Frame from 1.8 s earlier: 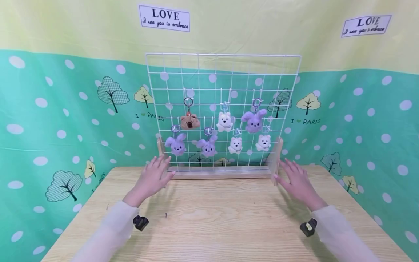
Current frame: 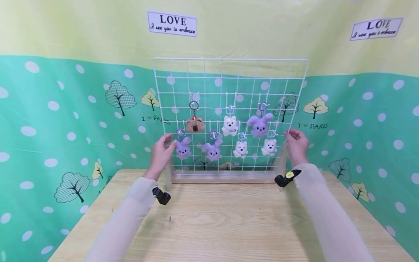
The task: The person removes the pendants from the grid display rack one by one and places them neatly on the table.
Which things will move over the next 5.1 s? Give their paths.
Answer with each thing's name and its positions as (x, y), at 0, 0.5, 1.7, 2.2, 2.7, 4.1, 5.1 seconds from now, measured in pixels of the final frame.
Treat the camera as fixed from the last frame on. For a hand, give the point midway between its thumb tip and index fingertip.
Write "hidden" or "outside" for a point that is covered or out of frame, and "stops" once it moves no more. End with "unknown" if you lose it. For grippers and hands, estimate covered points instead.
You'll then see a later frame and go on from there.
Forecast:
purple bunny plush keychain: (183, 149) (183, 149) (183, 150) (182, 152) (182, 168) (181, 206) (186, 198)
left hand: (171, 137) (174, 136) (175, 135) (174, 138) (175, 154) (175, 194) (180, 186)

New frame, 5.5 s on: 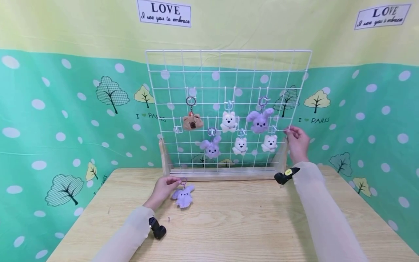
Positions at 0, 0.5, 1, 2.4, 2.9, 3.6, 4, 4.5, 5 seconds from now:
brown capybara plush keychain: (192, 122) (192, 122) (192, 122) (192, 122) (192, 123) (191, 122) (191, 124) (194, 135) (199, 153)
left hand: (177, 183) (178, 184) (177, 184) (180, 108) (184, 102) (184, 100) (183, 100) (187, 112) (193, 132)

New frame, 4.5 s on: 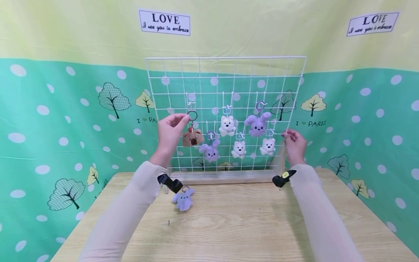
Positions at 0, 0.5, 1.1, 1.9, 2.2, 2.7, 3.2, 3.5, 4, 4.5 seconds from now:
brown capybara plush keychain: (193, 138) (198, 156) (200, 175) (201, 195) (203, 205) (203, 211) (203, 205) (202, 204) stops
left hand: (186, 116) (192, 135) (194, 156) (195, 180) (196, 191) (196, 196) (199, 190) (201, 188) (198, 184) (196, 184)

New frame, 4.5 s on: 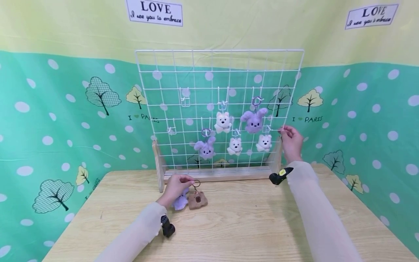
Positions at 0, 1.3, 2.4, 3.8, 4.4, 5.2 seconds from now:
purple bunny plush keychain: (206, 150) (206, 150) (206, 150) (206, 151) (208, 161) (215, 190)
left hand: (191, 183) (191, 163) (199, 134) (198, 133) (201, 144) (209, 175)

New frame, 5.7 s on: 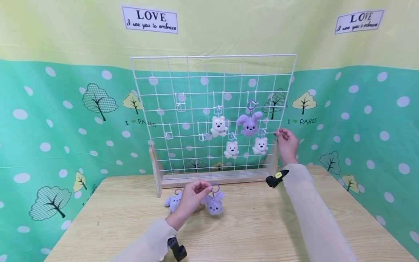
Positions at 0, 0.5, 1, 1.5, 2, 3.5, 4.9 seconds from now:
left hand: (209, 189) (211, 187) (210, 188) (208, 185) (206, 185) (214, 122) (219, 111)

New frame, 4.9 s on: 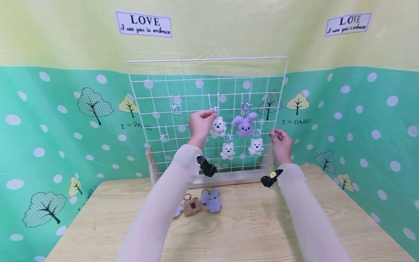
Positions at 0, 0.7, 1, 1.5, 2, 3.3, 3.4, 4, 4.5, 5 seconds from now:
white dog plush keychain: (218, 127) (217, 127) (217, 128) (219, 131) (227, 154) (233, 207) (232, 209) (233, 202) (231, 202) (230, 199)
left hand: (214, 112) (211, 112) (211, 113) (214, 117) (222, 138) (229, 197) (229, 198) (228, 193) (226, 192) (222, 171)

